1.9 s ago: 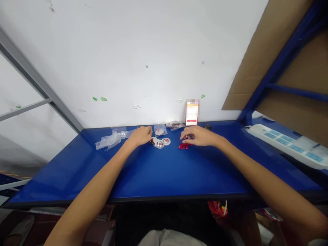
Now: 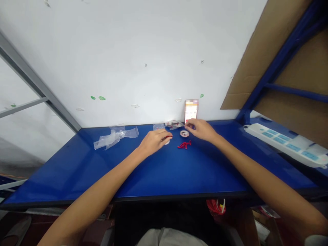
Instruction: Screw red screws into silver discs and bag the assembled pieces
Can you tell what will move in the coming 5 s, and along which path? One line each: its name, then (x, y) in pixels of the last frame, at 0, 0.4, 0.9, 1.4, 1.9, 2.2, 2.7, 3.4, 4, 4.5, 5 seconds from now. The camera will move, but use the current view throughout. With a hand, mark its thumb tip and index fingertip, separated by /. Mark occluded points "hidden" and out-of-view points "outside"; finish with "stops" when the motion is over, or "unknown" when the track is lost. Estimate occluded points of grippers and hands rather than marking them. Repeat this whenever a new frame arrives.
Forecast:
silver disc: (184, 134) (184, 134) (184, 132) (177, 130) (172, 133) stops
right hand: (186, 128)/(185, 128) (185, 133)/(187, 134) (186, 130)/(187, 130) (177, 130)/(181, 130) (172, 134)/(175, 136) (171, 135)/(174, 137) (170, 139)/(173, 139) (173, 135)/(170, 133) (172, 138)/(171, 132) (172, 138)/(171, 134) (174, 136)/(173, 136)

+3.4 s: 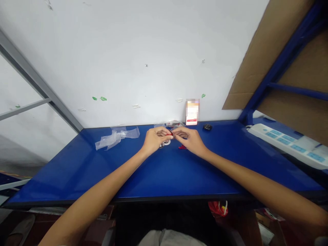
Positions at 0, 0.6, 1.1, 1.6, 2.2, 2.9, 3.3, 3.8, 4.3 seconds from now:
silver disc: (172, 134) (171, 134) (171, 135) (172, 135) (174, 132) (171, 134) (171, 137) (159, 132) (158, 139)
red screw: (172, 135) (171, 134) (172, 136) (173, 136) (176, 133) (174, 133) (174, 135) (162, 131) (161, 137)
left hand: (174, 137)/(171, 135) (173, 136)/(171, 134) (174, 136)/(171, 135) (175, 137)/(173, 136) (176, 136)/(172, 136) (172, 137)/(169, 141) (171, 138)/(168, 142) (158, 131)/(156, 135) (159, 141)/(151, 144)
right hand: (174, 135)/(171, 134) (173, 138)/(172, 132) (174, 138)/(172, 134) (175, 137)/(174, 136) (180, 132)/(177, 134) (177, 133)/(175, 132) (176, 136)/(174, 136) (179, 130)/(176, 131) (185, 137)/(184, 130)

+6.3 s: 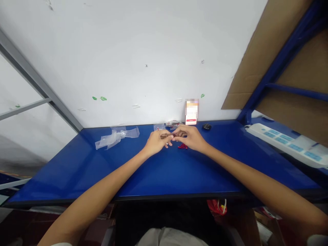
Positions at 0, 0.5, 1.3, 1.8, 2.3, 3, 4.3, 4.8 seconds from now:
silver disc: (172, 135) (164, 130) (165, 133) (165, 133) (165, 134) (168, 132) (170, 133) (170, 133)
red screw: hidden (180, 147) (178, 137) (180, 135) (181, 137) (177, 137) (174, 135) (174, 135)
left hand: (176, 136)/(173, 140) (166, 131)/(163, 129) (169, 133)/(169, 132) (169, 133)/(169, 134) (169, 135)/(168, 134) (166, 129)/(172, 128) (169, 130)/(175, 130) (169, 131)/(174, 130)
right hand: (172, 138)/(173, 136) (182, 147)/(180, 143) (181, 136)/(180, 138) (181, 135)/(180, 136) (182, 136)/(179, 135) (178, 137)/(175, 130) (174, 136)/(174, 136) (175, 136)/(174, 135)

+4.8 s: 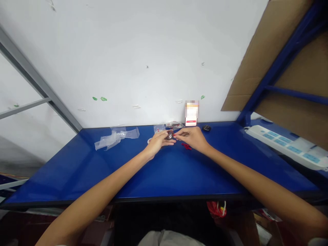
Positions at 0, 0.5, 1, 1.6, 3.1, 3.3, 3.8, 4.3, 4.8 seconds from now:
silver disc: (170, 135) (172, 136) (172, 136) (176, 134) (171, 132) (160, 139) (160, 139) hidden hidden
red screw: (174, 136) (173, 137) (173, 137) (174, 135) (168, 132) (160, 136) (160, 136) hidden hidden
red screw: hidden hidden hidden hidden hidden hidden (184, 144) (184, 143) (177, 137)
left hand: (169, 132)/(174, 131) (173, 135)/(178, 131) (175, 136)/(178, 131) (176, 136)/(175, 133) (168, 128)/(167, 132) (160, 125)/(159, 128) (155, 139)/(155, 141) (164, 139)/(164, 142) (175, 136)/(176, 133)
right hand: (175, 137)/(174, 136) (175, 137)/(172, 138) (176, 136)/(174, 137) (176, 135)/(176, 137) (170, 143)/(170, 127) (178, 138)/(176, 133) (186, 148)/(185, 145) (182, 143)/(184, 141) (178, 138)/(178, 134)

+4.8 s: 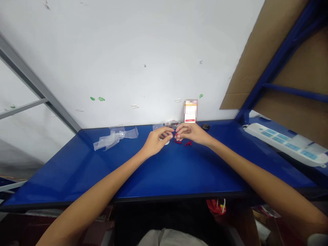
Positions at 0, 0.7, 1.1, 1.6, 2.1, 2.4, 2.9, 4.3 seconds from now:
red screw: (176, 136) (170, 133) (171, 132) (170, 132) (170, 132) (169, 133) (170, 133) (171, 136)
silver disc: (185, 133) (185, 133) (185, 133) (184, 131) (184, 128) (174, 133) (171, 132) (169, 135)
left hand: (174, 136)/(175, 132) (171, 132)/(173, 130) (171, 133)/(173, 130) (170, 133)/(172, 131) (170, 133)/(171, 131) (170, 133)/(172, 131) (169, 135)/(171, 134) (172, 136)/(169, 136)
right hand: (177, 137)/(177, 133) (181, 144)/(183, 145) (185, 134)/(184, 129) (186, 134)/(183, 133) (183, 127)/(181, 127) (174, 138)/(171, 132) (170, 137)/(176, 131) (172, 137)/(170, 135)

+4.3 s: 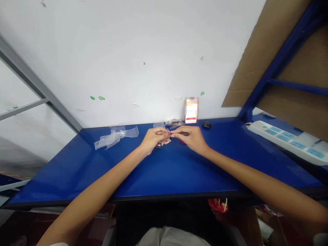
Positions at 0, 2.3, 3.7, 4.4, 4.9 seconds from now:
red screw: (172, 135) (163, 126) hidden hidden hidden
silver disc: hidden (185, 130) (186, 129) (170, 135) (164, 130)
left hand: (172, 134)/(169, 134) (164, 130)/(164, 131) (164, 136)/(166, 138) (171, 133)/(168, 133) (166, 128)/(160, 129)

